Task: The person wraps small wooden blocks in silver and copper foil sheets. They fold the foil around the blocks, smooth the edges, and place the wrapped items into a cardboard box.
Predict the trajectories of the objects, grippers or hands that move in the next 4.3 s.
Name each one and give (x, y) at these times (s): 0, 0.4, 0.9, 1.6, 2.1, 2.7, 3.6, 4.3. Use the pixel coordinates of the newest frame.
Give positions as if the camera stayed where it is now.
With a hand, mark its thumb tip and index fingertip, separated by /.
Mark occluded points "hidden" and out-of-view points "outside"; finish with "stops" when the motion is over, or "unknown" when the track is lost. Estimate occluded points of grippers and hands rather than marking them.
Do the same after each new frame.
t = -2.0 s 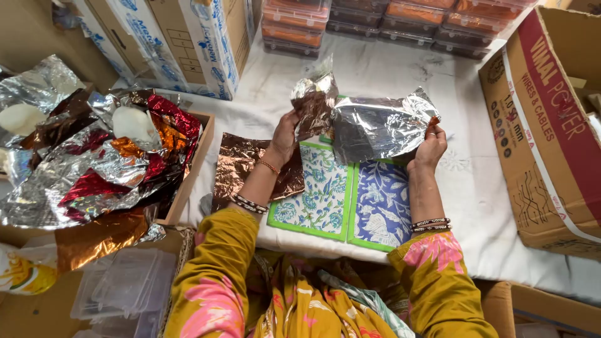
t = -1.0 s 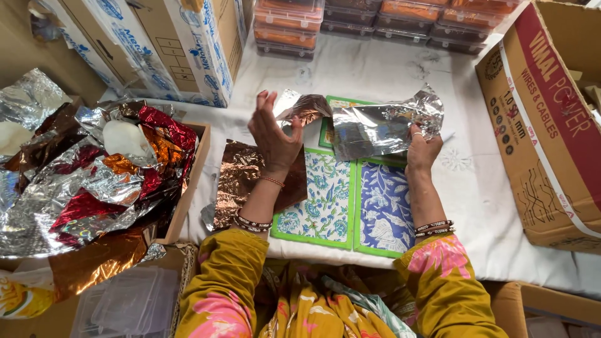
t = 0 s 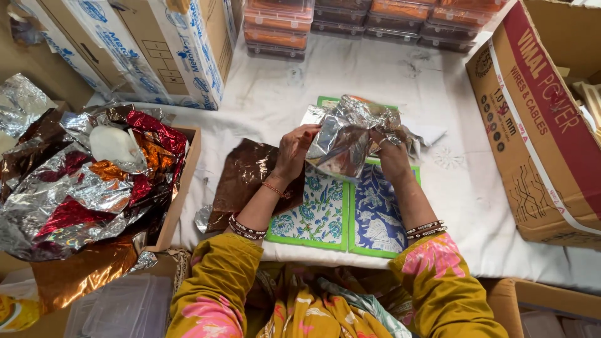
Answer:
copper and silver foil sheet: (315, 122) (324, 170) (292, 142) hidden hidden (349, 115) (319, 115) (332, 124)
silver foil sheet with orange back: (355, 134) (346, 140) (304, 103) (318, 106) (332, 118) (317, 108) (384, 104) (409, 120)
bunch of small wooden blocks: (357, 128) (357, 128) (357, 128) (365, 127) (366, 125) (425, 121) (424, 135) (424, 135)
crumpled white paper: (427, 139) (427, 139) (427, 139) (427, 139) (427, 139) (451, 128) (456, 137) (456, 137)
left hand: (311, 133)/(321, 131) (315, 132)/(320, 136) (280, 112)/(280, 116) (288, 118)/(290, 118) (299, 125)/(298, 119) (289, 117)/(288, 113) (305, 125)/(303, 109) (341, 170)/(343, 142)
right hand: (374, 133)/(370, 127) (369, 130)/(368, 129) (405, 118)/(404, 126) (363, 139)/(375, 112) (372, 128)/(382, 110) (423, 138)/(439, 126) (397, 127)/(406, 114) (416, 124)/(427, 111)

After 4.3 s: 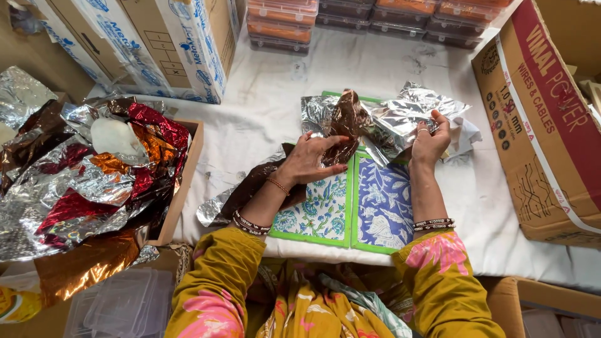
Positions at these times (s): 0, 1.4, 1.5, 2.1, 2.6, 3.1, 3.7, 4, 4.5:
copper and silver foil sheet: (336, 120) (323, 136) (323, 139) (289, 132) (325, 148) (327, 175) (327, 172) hidden hidden
silver foil sheet with orange back: (413, 117) (420, 68) (398, 81) (329, 130) (390, 96) (330, 128) (334, 120) (318, 128) (352, 117)
left hand: (344, 167)/(347, 139) (332, 161)/(324, 120) (332, 161)/(324, 116) (321, 157)/(317, 131) (330, 155)/(325, 124) (327, 155)/(320, 132) (317, 138)/(306, 119) (315, 120)/(281, 88) (305, 113)/(291, 88)
right hand: (420, 122)/(432, 109) (406, 120)/(419, 97) (403, 123)/(412, 100) (354, 150)/(342, 132) (400, 125)/(409, 106) (374, 159)/(366, 138) (360, 145)/(354, 122) (343, 150)/(335, 132) (357, 138)/(364, 123)

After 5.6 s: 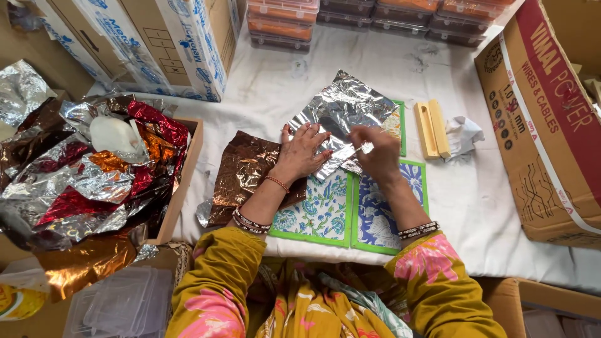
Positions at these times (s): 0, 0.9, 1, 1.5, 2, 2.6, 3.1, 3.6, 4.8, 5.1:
silver foil sheet with orange back: (346, 117) (339, 123) (338, 122) (338, 118) (342, 119) (348, 122) (354, 118) (357, 123) (374, 118) (371, 135)
copper and silver foil sheet: (254, 176) (254, 176) (254, 176) (254, 176) (254, 176) (254, 176) (254, 176) (254, 176) (269, 205) (274, 242)
left hand: (330, 153)/(328, 133) (329, 153)/(327, 134) (328, 153)/(327, 133) (327, 154)/(328, 133) (328, 162)/(336, 135) (326, 164)/(337, 133) (328, 167)/(338, 131) (334, 163)/(330, 138) (323, 148)/(331, 136) (266, 198)/(277, 178)
right hand: (351, 133)/(353, 131) (378, 139)/(385, 134) (371, 137)/(379, 137) (366, 139)/(376, 123) (383, 124)/(386, 127) (398, 116)/(408, 113) (366, 127)/(373, 117) (395, 116)/(416, 112) (343, 145)/(351, 122) (343, 145)/(351, 124)

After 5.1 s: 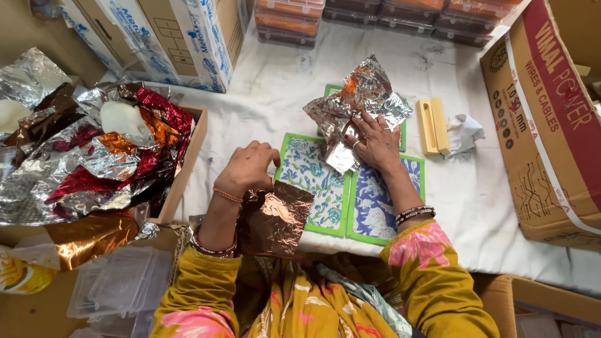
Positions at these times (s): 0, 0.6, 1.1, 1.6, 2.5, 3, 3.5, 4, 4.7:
silver foil sheet with orange back: (359, 111) (363, 103) (393, 105) (351, 64) (351, 64) (351, 64) (351, 64) hidden hidden
copper and silver foil sheet: (268, 218) (318, 169) (373, 119) (374, 126) (369, 136) (350, 126) (413, 97) (347, 106) (358, 102)
left hand: (266, 184)/(278, 166) (293, 120)/(286, 117) (347, 79)/(341, 69) (363, 91)/(359, 65) (343, 127)/(341, 101) (341, 124)/(341, 101) (346, 135)/(343, 116) (338, 112)/(338, 115) (330, 108)/(325, 107)
right hand: (345, 138)/(353, 118) (348, 145)/(354, 122) (371, 130)/(377, 112) (382, 142)/(384, 125) (368, 130)/(363, 116) (368, 119)/(366, 118) (445, 112)/(451, 99) (354, 124)/(374, 99) (345, 132)/(352, 114)

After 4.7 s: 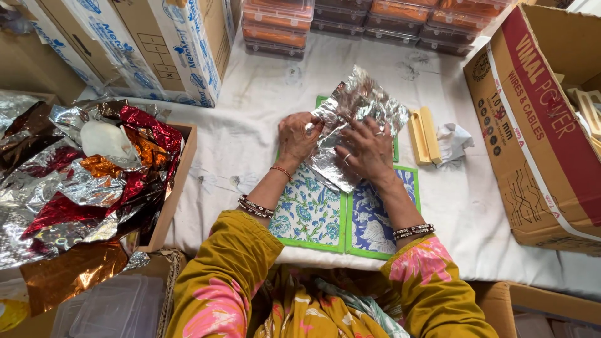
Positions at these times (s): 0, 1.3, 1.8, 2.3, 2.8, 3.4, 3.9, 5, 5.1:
copper and silver foil sheet: (355, 127) (355, 141) (354, 143) (357, 144) (355, 144) (354, 141) stops
bunch of small wooden blocks: (424, 136) (424, 136) (424, 136) (421, 130) (425, 130) (419, 130) (417, 98) (376, 116) (372, 114)
left hand: (321, 125)/(316, 123) (325, 134)/(333, 112) (340, 154)/(340, 134) (339, 153)/(342, 132) (339, 154)/(340, 133) (348, 182)/(348, 146) (349, 177)/(344, 128) (334, 152)/(337, 127) (335, 152)/(335, 122)
right hand: (338, 149)/(343, 130) (344, 153)/(345, 140) (345, 154)/(345, 140) (408, 143)/(428, 129) (419, 141)/(438, 129) (407, 147)/(427, 130) (410, 119)/(430, 102) (376, 136)/(389, 119) (374, 133)/(385, 115)

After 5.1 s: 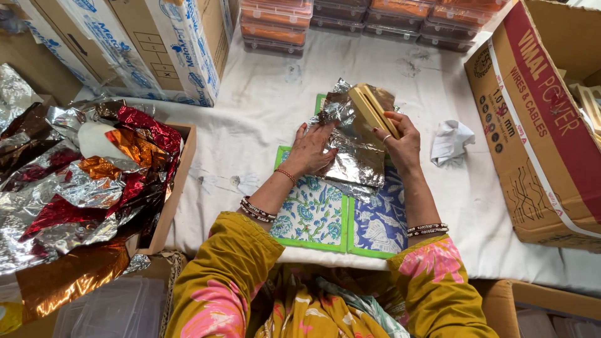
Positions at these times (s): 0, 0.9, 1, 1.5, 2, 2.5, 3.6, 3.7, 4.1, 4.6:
copper and silver foil sheet: (353, 139) (350, 135) (350, 135) (350, 135) (350, 135) (350, 135) (349, 125) (349, 125) (356, 121) (348, 118)
bunch of small wooden blocks: (374, 112) (350, 133) (350, 133) (354, 136) (350, 134) (350, 136) (336, 154) (337, 154) (342, 154) (348, 155)
left hand: (336, 150)/(336, 121) (332, 131)/(325, 110) (333, 132)/(327, 112) (337, 135)/(327, 119) (338, 133)/(324, 121) (335, 138)/(324, 120) (321, 121)/(323, 119) (328, 129)/(329, 126) (336, 158)/(339, 145) (348, 148)/(340, 133)
right hand: (376, 131)/(387, 113) (357, 153)/(361, 128) (355, 154)/(360, 124) (365, 142)/(364, 129) (351, 153)/(358, 126) (357, 150)/(360, 126) (348, 162)/(344, 141) (348, 164)/(344, 143) (344, 162)/(344, 141) (363, 136)/(353, 126)

